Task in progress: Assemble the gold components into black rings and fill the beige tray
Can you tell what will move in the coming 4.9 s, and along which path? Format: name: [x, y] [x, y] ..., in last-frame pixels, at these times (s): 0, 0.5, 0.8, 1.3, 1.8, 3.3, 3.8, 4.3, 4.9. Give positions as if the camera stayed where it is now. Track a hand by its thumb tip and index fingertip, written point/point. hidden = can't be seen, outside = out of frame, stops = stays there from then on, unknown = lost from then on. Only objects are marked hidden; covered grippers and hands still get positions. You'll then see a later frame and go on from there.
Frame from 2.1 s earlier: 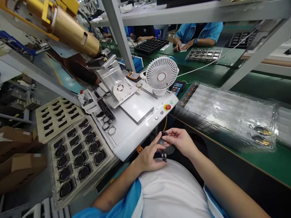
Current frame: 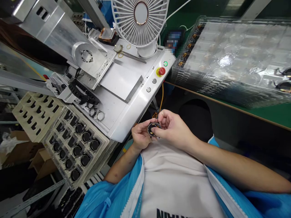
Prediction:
black watch case ring: [154, 129] [153, 127] [134, 119] [137, 122] [145, 120] hidden hidden hidden hidden
black watch case ring: hidden hidden hidden hidden hidden hidden hidden [79, 127] [41, 106]
round display with gold flex cable: [155, 129] [153, 127] [134, 119] [137, 122] [145, 120] hidden hidden hidden hidden
left hand: [157, 140]/[149, 122] [157, 138]/[148, 122] [139, 126]/[131, 115] [147, 126]/[131, 110] [151, 124]/[139, 110] [164, 132]/[165, 127] [90, 137]/[90, 134] [69, 137]/[75, 138] [12, 123]/[14, 125]
right hand: [151, 130]/[160, 122] [147, 129]/[160, 128] [130, 114]/[143, 111] [132, 103]/[144, 103] [140, 124]/[150, 121] unknown

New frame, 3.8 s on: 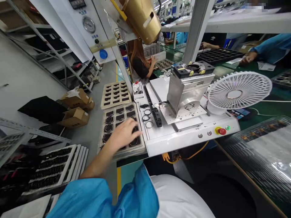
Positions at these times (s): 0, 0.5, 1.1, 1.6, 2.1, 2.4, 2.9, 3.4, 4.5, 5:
black watch case ring: [193, 67] [193, 67] [191, 63] [247, 115] [225, 136] [217, 144] [206, 154] [205, 169] [199, 173] [189, 162]
black watch case ring: hidden [139, 120] [149, 101] [187, 68] [188, 71] [188, 70] [187, 68] hidden hidden hidden
round display with gold flex cable: outside outside outside outside outside outside outside outside [213, 157] [204, 151]
left hand: [143, 132]/[140, 129] [138, 123]/[138, 126] [150, 105]/[149, 106] [191, 64]/[186, 70] [194, 89]/[194, 70] [181, 132]/[192, 110] [203, 166]/[202, 152] [207, 179]/[207, 163] [198, 180]/[204, 157] [190, 168]/[195, 151]

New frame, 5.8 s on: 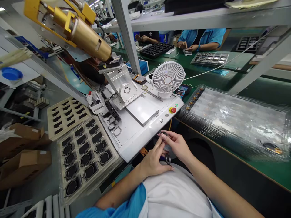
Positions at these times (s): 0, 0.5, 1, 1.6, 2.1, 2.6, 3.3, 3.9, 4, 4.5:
black watch case ring: [168, 159] [170, 162] [167, 162] [161, 151] [162, 150] [161, 149] [151, 141] [155, 144] stops
round display with gold flex cable: [161, 135] [171, 136] [172, 141] [163, 150] [164, 150] [164, 148] [152, 141] [154, 145] stops
left hand: [174, 173]/[166, 139] [176, 178]/[172, 149] [171, 176]/[167, 144] [164, 163]/[158, 143] [165, 162]/[158, 143] [164, 160]/[157, 143] [151, 146]/[149, 137] [161, 152]/[151, 135] [161, 152]/[152, 135] [162, 152]/[154, 138]
right hand: [162, 136]/[160, 133] [169, 138]/[170, 139] [171, 140]/[173, 142] [160, 152]/[168, 149] [161, 151]/[168, 148] [157, 150]/[164, 148] [152, 119]/[159, 120] [154, 146]/[161, 147] stops

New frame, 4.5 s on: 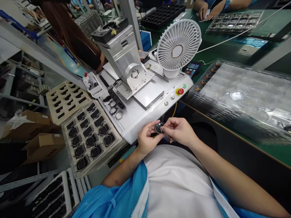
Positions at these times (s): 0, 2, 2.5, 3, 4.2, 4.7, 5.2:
black watch case ring: [108, 27] [108, 27] [108, 24] [175, 40] [180, 101] [175, 123] [173, 132]
black watch case ring: hidden [91, 121] [75, 80] [120, 32] [116, 31] hidden hidden
round display with gold flex cable: [289, 128] [289, 128] [289, 128] [289, 128] [289, 128] [289, 128] [277, 119]
left hand: [165, 135]/[157, 121] [87, 132]/[89, 132] [80, 82]/[79, 81] [121, 19]/[117, 41] [153, 152]/[154, 134] [170, 130]/[169, 119] [174, 135]/[173, 125]
right hand: [159, 130]/[165, 131] [165, 49]/[165, 48] [117, 35]/[109, 30] [176, 52]/[179, 44] [177, 104]/[181, 88] [173, 131]/[175, 109] [262, 117]/[260, 112]

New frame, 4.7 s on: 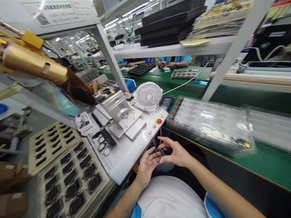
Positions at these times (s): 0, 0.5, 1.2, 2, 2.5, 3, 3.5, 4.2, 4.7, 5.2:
black watch case ring: [159, 151] [160, 161] [164, 172] [152, 167] [147, 170] [152, 171] [157, 174] [149, 164] [150, 164] [151, 163]
round display with gold flex cable: [244, 143] [230, 137] [189, 148] [153, 151] [142, 158] [145, 147] [152, 149] [150, 163] stops
left hand: [155, 160]/[155, 148] [161, 165]/[160, 154] [163, 180]/[168, 160] [153, 177]/[153, 150] [149, 180]/[148, 150] [162, 183]/[149, 152] [167, 191]/[159, 160] [153, 175]/[148, 156] [154, 177]/[147, 158] [154, 176]/[147, 158]
right hand: [159, 160]/[157, 138] [220, 136]/[218, 132] [194, 148]/[192, 152] [159, 150]/[157, 154] [142, 122]/[147, 122] [149, 148]/[149, 148] [155, 152]/[156, 150] [150, 163]/[158, 162] [150, 165]/[156, 159] [148, 165]/[155, 158]

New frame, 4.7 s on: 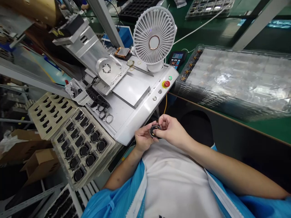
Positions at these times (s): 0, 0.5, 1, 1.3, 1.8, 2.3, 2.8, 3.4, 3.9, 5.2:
black watch case ring: [156, 131] [157, 130] [157, 129] [154, 127] [141, 130] [143, 127] [145, 128] outside outside outside
round display with gold flex cable: [156, 131] [157, 130] [157, 129] [154, 127] [141, 130] [143, 127] [145, 128] outside outside outside
left hand: [159, 140]/[151, 124] [158, 140]/[150, 124] [160, 139]/[151, 124] [158, 137]/[149, 123] [151, 136]/[140, 119] [156, 132]/[141, 117] [154, 132]/[145, 119] [171, 133]/[170, 133] [174, 134]/[169, 133] [245, 92]/[256, 86]
right hand: [154, 131]/[161, 125] [152, 131]/[160, 124] [150, 131]/[160, 130] [149, 128]/[158, 128] [144, 82]/[150, 85] [147, 130]/[153, 129] [148, 128]/[154, 127] outside outside/[268, 107] outside

